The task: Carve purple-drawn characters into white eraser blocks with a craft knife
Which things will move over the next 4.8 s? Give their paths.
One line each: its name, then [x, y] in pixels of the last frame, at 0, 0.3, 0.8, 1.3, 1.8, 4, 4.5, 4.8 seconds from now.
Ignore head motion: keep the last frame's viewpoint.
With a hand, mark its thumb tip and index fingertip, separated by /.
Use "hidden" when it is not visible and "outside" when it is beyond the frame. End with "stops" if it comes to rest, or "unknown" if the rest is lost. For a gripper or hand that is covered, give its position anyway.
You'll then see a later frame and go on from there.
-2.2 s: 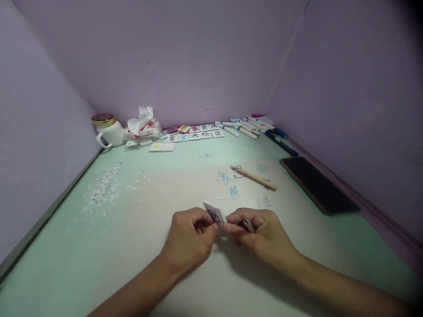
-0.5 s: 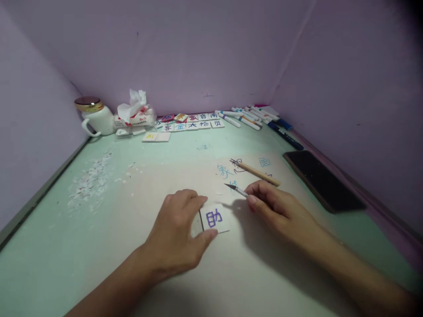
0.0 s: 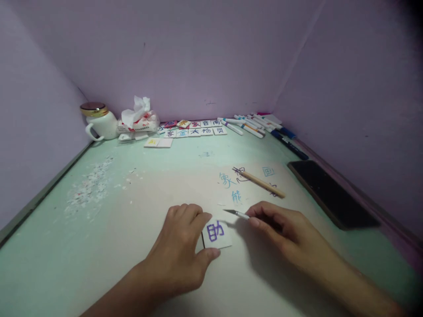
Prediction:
white eraser block with purple character 助: [215, 232] [213, 232] [208, 219] [208, 225] [207, 221] [214, 220] [210, 221] [210, 222]
silver craft knife: [256, 221] [257, 225] [269, 207] [264, 205] [261, 193] [259, 209] [255, 211] [246, 204]
left hand: [212, 247]/[213, 223] [211, 244]/[211, 221] [198, 225]/[209, 207] [202, 244]/[206, 206] [204, 232]/[205, 211] [203, 238]/[207, 214] [208, 232]/[214, 212] [207, 236]/[210, 208]
right hand: [250, 219]/[246, 225] [252, 223]/[244, 225] [266, 204]/[258, 204] [262, 204]/[254, 209] [264, 194]/[256, 199] [254, 207]/[247, 205] [253, 205]/[249, 205] [242, 202]/[239, 200]

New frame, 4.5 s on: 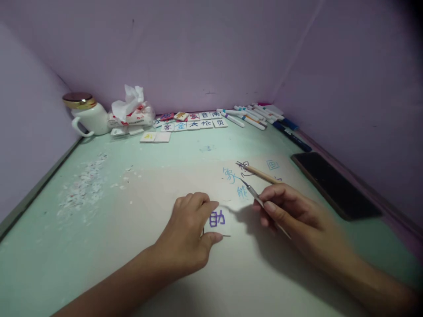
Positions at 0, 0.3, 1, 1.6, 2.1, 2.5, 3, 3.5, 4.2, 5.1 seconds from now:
silver craft knife: [266, 209] [257, 204] [265, 224] [263, 203] [284, 188] [273, 203] [266, 205] [267, 203] [255, 204] [254, 206]
left hand: [215, 231]/[220, 209] [214, 234]/[215, 205] [210, 231]/[215, 207] [210, 231]/[214, 207] [210, 232]/[217, 209] [223, 236]/[217, 203] [217, 234]/[221, 206] [220, 233]/[214, 210] [230, 243]/[217, 217] [235, 246]/[216, 218]
right hand: [264, 202]/[259, 203] [254, 201]/[250, 198] [256, 209]/[254, 213] [258, 200]/[254, 193] [271, 198]/[256, 183] [253, 202]/[258, 211] [247, 207]/[244, 211] [249, 203]/[246, 205] [239, 212]/[235, 219] [238, 215]/[235, 222]

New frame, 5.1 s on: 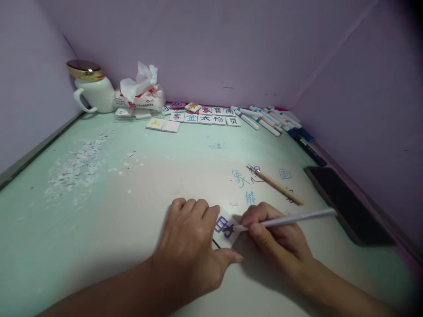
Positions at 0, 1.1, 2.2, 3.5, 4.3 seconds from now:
silver craft knife: [281, 220] [284, 180] [293, 180] stops
wooden-handled carving chisel: [275, 185] [275, 185] [261, 234] [264, 228] [257, 235]
left hand: [238, 255]/[220, 221] [224, 237]/[221, 208] [218, 246]/[217, 220] [221, 246]/[218, 221] [222, 249]/[216, 221]
right hand: [250, 223]/[245, 231] [290, 175]/[267, 172] [275, 239]/[255, 236] [267, 234]/[252, 230] [268, 239]/[251, 235]

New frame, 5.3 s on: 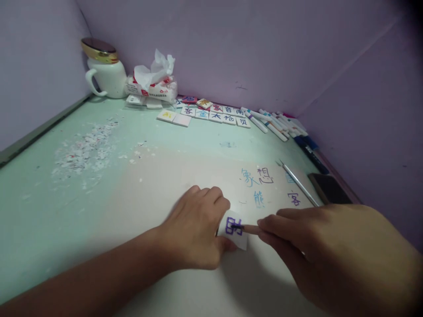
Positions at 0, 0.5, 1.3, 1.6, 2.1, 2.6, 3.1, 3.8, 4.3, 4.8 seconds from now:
wooden-handled carving chisel: [266, 232] [266, 233] [266, 234] [267, 235] [269, 237] [274, 238] [271, 240] [268, 238] [271, 243] [269, 240]

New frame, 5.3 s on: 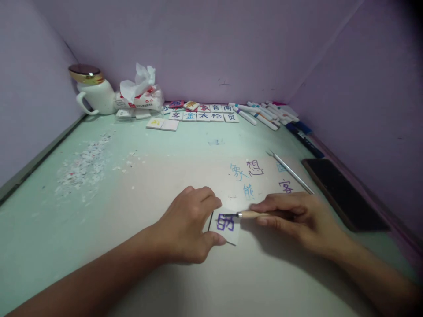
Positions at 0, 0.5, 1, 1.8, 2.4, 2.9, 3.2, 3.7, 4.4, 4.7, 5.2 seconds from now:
white eraser block with purple character 助: [225, 224] [226, 225] [230, 223] [225, 214] [225, 213] [224, 216] [224, 218] [223, 219] [222, 219] [221, 211] [220, 216]
wooden-handled carving chisel: [259, 216] [273, 194] [276, 194] [268, 198] [266, 199] [266, 207] [267, 213] [267, 205] [266, 204] [268, 201] [267, 201]
left hand: [221, 238]/[221, 215] [221, 233]/[222, 215] [222, 228]/[220, 206] [211, 219]/[230, 200] [222, 230]/[221, 207] [220, 226]/[223, 202] [222, 229]/[222, 208] [222, 229]/[222, 210] [221, 228]/[221, 209] [219, 220]/[219, 199] [220, 226]/[219, 204]
right hand: [257, 216]/[251, 214] [268, 194]/[262, 190] [269, 192]/[264, 189] [263, 200]/[258, 195] [263, 200]/[259, 196] [270, 211]/[262, 206] [275, 217]/[264, 212] [272, 210]/[262, 202] [271, 208]/[260, 201] [273, 205]/[265, 197] [271, 205]/[263, 198]

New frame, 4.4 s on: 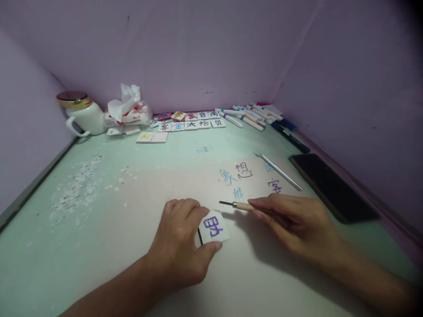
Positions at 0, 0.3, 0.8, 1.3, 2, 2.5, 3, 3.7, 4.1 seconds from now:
white eraser block with purple character 助: [213, 227] [209, 220] [211, 224] [211, 224] [211, 224] [211, 223] [211, 222] [211, 221] [205, 219]
left hand: [213, 236]/[211, 217] [208, 229]/[205, 208] [212, 235]/[210, 212] [213, 235]/[209, 214] [213, 234]/[210, 213] [214, 234]/[209, 213] [216, 237]/[209, 213] [218, 237]/[208, 213] [193, 226]/[201, 200]

